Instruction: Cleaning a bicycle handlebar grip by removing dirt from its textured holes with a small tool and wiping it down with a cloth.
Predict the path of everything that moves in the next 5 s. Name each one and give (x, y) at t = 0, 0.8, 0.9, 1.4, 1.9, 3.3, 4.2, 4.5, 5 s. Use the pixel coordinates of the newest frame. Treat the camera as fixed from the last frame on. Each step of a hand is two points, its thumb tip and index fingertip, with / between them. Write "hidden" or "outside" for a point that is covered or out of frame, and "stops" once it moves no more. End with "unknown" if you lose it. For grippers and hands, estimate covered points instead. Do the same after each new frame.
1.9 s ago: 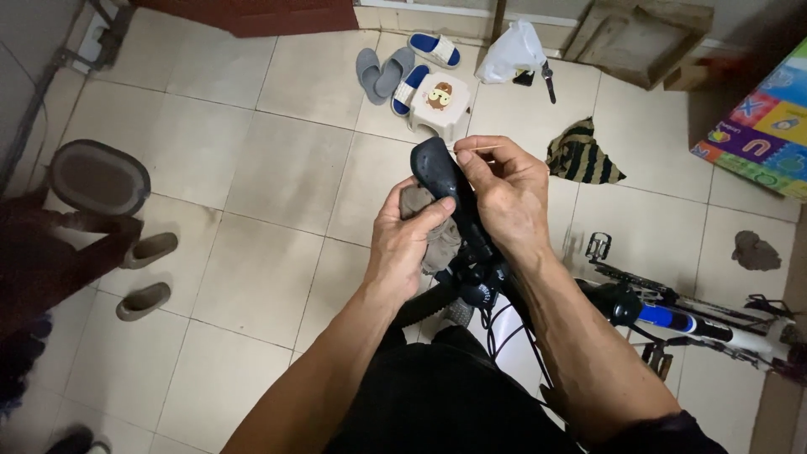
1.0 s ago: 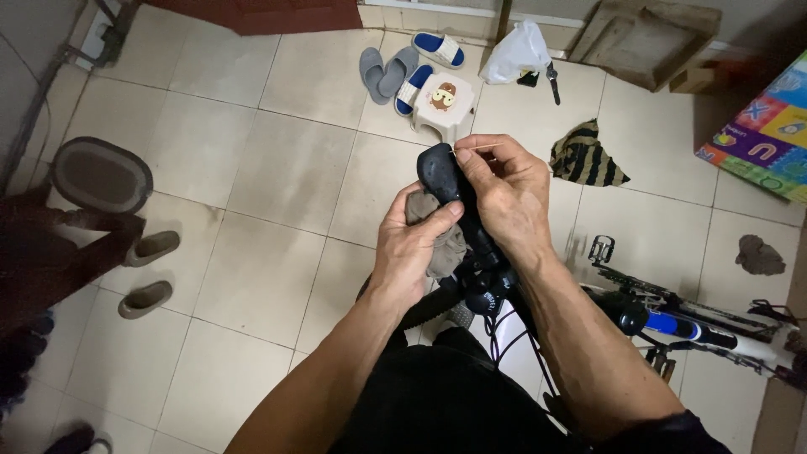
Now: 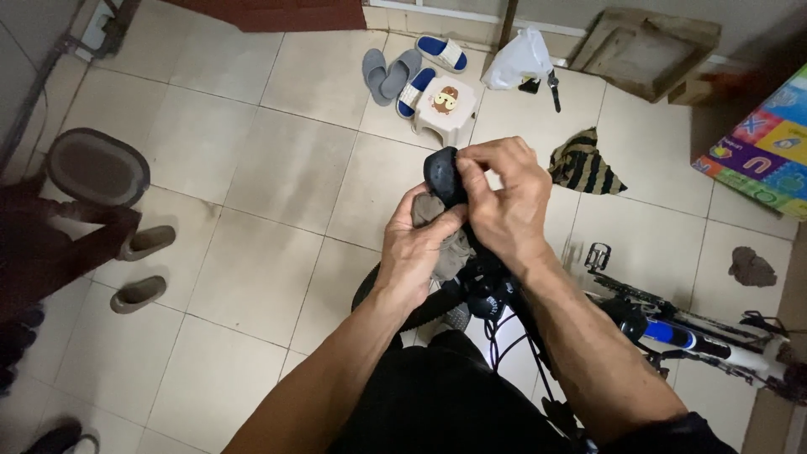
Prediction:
gray-brown cloth: (448, 247) (440, 246) (432, 247) (450, 252) (459, 295) (453, 344) (484, 220) (508, 255) (486, 225)
wooden toothpick: (492, 158) (531, 164) (537, 173) (485, 267) (511, 322) (466, 293) (482, 129) (470, 122) (475, 122)
bicycle handlebar with black grip: (456, 197) (465, 204) (468, 223) (468, 223) (468, 223) (468, 223) (480, 186) (486, 209) (482, 193)
left hand: (467, 206)/(446, 185) (451, 206)/(425, 187) (431, 204)/(406, 182) (478, 289)/(478, 265) (487, 341)/(489, 321) (464, 319)/(466, 315) (487, 138)/(485, 143) stops
right hand: (464, 155)/(458, 155) (508, 169)/(513, 159) (515, 176)/(516, 169) (493, 277)/(489, 267) (494, 327)/(487, 325) (417, 387)/(478, 329) (508, 208)/(484, 198) (527, 275)/(512, 263) (516, 223)/(498, 207)

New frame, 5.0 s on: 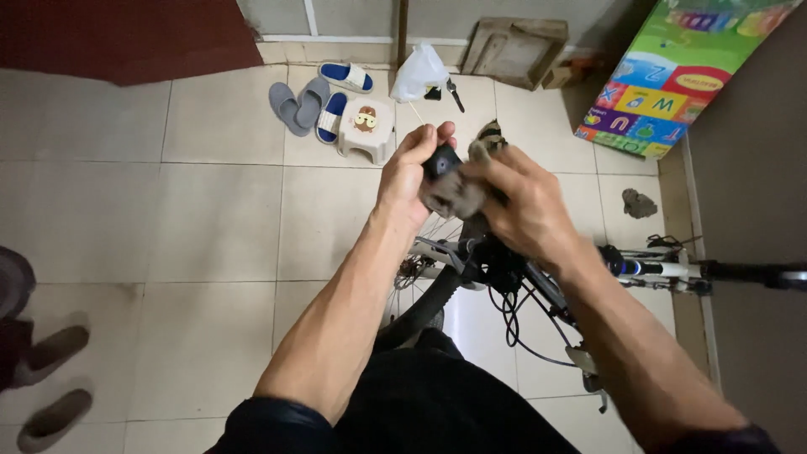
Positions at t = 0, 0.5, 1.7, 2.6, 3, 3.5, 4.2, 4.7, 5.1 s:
gray-brown cloth: (454, 193) (446, 180) (446, 159) (443, 168) (458, 194) (449, 179) (431, 159) (454, 165) (505, 200)
wooden toothpick: (417, 113) (417, 114) hidden hidden (372, 122) (370, 120) hidden hidden hidden
bicycle handlebar with black grip: (445, 165) hidden (436, 185) (439, 192) (427, 181) (426, 184) (419, 188) (427, 197) (448, 183)
left hand: (429, 126)/(429, 129) (430, 127)/(430, 130) (403, 128)/(409, 132) (384, 129)/(389, 131) (386, 130)/(391, 132) (381, 132)/(386, 134) (376, 138)/(383, 141) (374, 137)/(376, 143) (420, 204)/(423, 195)
right hand: (476, 186)/(461, 174) (455, 163)/(447, 150) (458, 165)/(448, 152) (453, 178)/(447, 171) (463, 209)/(460, 204) (454, 180)/(457, 179) (424, 164)/(433, 158) (451, 165)/(456, 157) (514, 212)/(511, 193)

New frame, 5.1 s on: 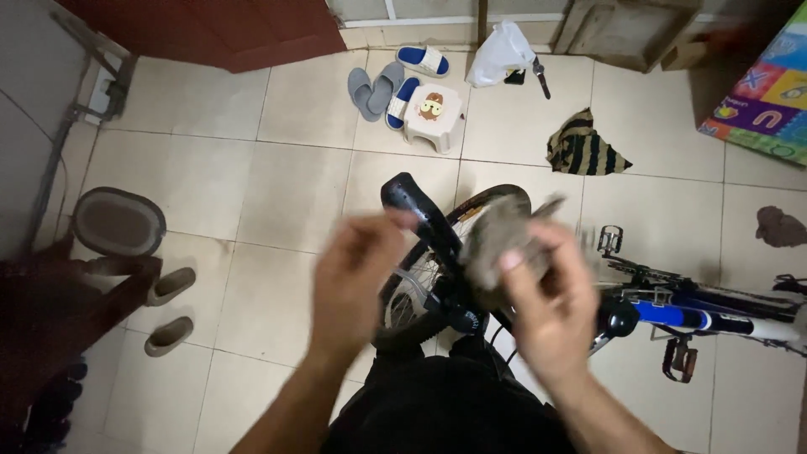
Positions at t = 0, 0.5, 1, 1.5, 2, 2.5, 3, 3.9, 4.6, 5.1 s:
gray-brown cloth: (501, 246) (484, 291) (491, 362) (453, 315) (455, 298) stops
wooden toothpick: hidden (462, 268) (495, 258) (526, 249) (499, 229) (515, 224) (473, 217) (461, 221) (483, 209) (464, 220)
bicycle handlebar with black grip: (427, 219) (427, 219) (427, 219) (427, 219) (450, 229) stops
left hand: (396, 241)/(402, 231) (464, 300)/(466, 293) (492, 341)/(483, 334) (444, 253)/(416, 233) (444, 231)/(406, 196) (450, 223)/(420, 192) (447, 235)/(426, 190) stops
right hand: (508, 262)/(510, 238) (478, 314)/(507, 255) (506, 327)/(496, 308) (515, 262)/(524, 243) (513, 240)/(508, 210) (511, 227)/(508, 212) (471, 223)/(470, 214) (458, 224)/(454, 222) (465, 221)/(463, 225) (455, 224)/(454, 219)

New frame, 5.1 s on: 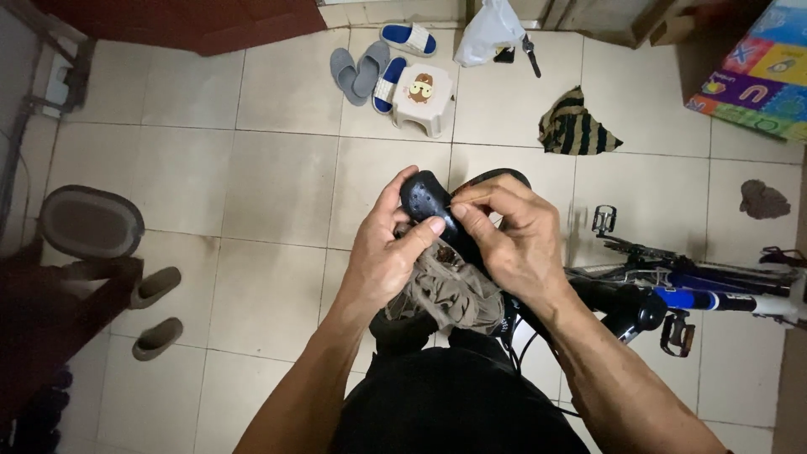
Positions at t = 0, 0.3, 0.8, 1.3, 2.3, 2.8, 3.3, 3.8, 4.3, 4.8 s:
wooden toothpick: (462, 204) (452, 204) (451, 208) (485, 189) (454, 194) (496, 186) (482, 193) (458, 195) (457, 193) (483, 183)
right hand: (452, 209)/(451, 204) (455, 205)/(452, 205) (456, 204)/(453, 210) (461, 204)/(466, 210) (456, 195)/(455, 199) (480, 193)/(485, 199) (463, 204)/(463, 201) (454, 199)/(448, 195) (459, 193)/(456, 198) (465, 195)/(465, 191)

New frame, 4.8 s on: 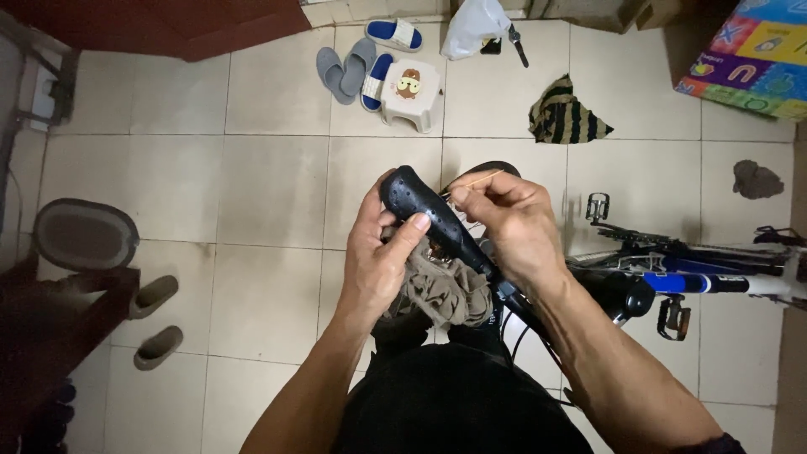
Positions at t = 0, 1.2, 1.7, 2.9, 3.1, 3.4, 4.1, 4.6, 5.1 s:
wooden toothpick: (473, 183) (478, 190) (452, 206) (463, 208) (460, 208) (477, 197) (456, 212) (487, 207) (492, 202)
right hand: (455, 196)/(454, 191) (458, 203)/(456, 197) (453, 209)/(450, 208) (460, 216)/(458, 211) (460, 211)/(456, 209) (459, 216)/(459, 216) (458, 212)/(455, 215) (469, 219)/(469, 214) (473, 213)/(470, 204)

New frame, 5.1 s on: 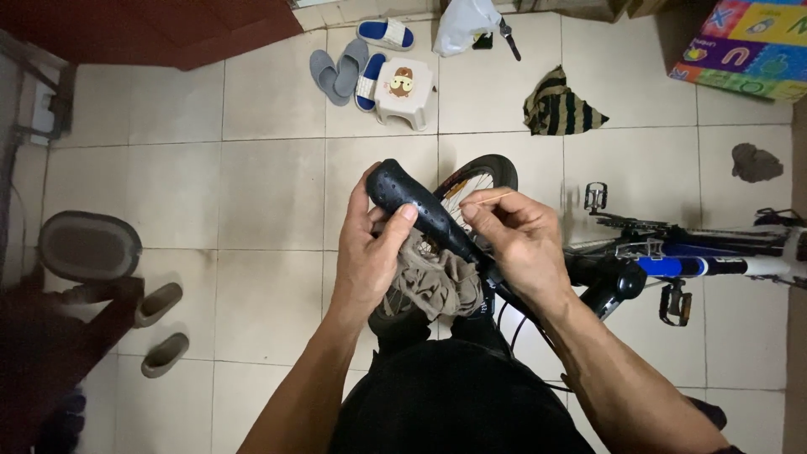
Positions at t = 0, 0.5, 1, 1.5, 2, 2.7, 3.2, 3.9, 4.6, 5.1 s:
wooden toothpick: (485, 199) (461, 208) (468, 198) (463, 201) (469, 202) (484, 208) (494, 205) (458, 173) (445, 180) (427, 184)
left hand: (414, 206)/(381, 165) (422, 211)/(375, 164) (422, 212)/(375, 165) (420, 219)/(372, 172) (421, 217)/(375, 171) (448, 216)/(361, 170) (430, 207)/(372, 170) (423, 215)/(375, 167) stops
right hand: (466, 211)/(463, 203) (452, 214)/(449, 210) (452, 212)/(447, 208) (447, 214)/(442, 210) (446, 215)/(443, 209) (466, 211)/(463, 206) (472, 212)/(471, 202) (437, 183)/(435, 171) (431, 190)/(428, 185) (428, 183)/(427, 185)

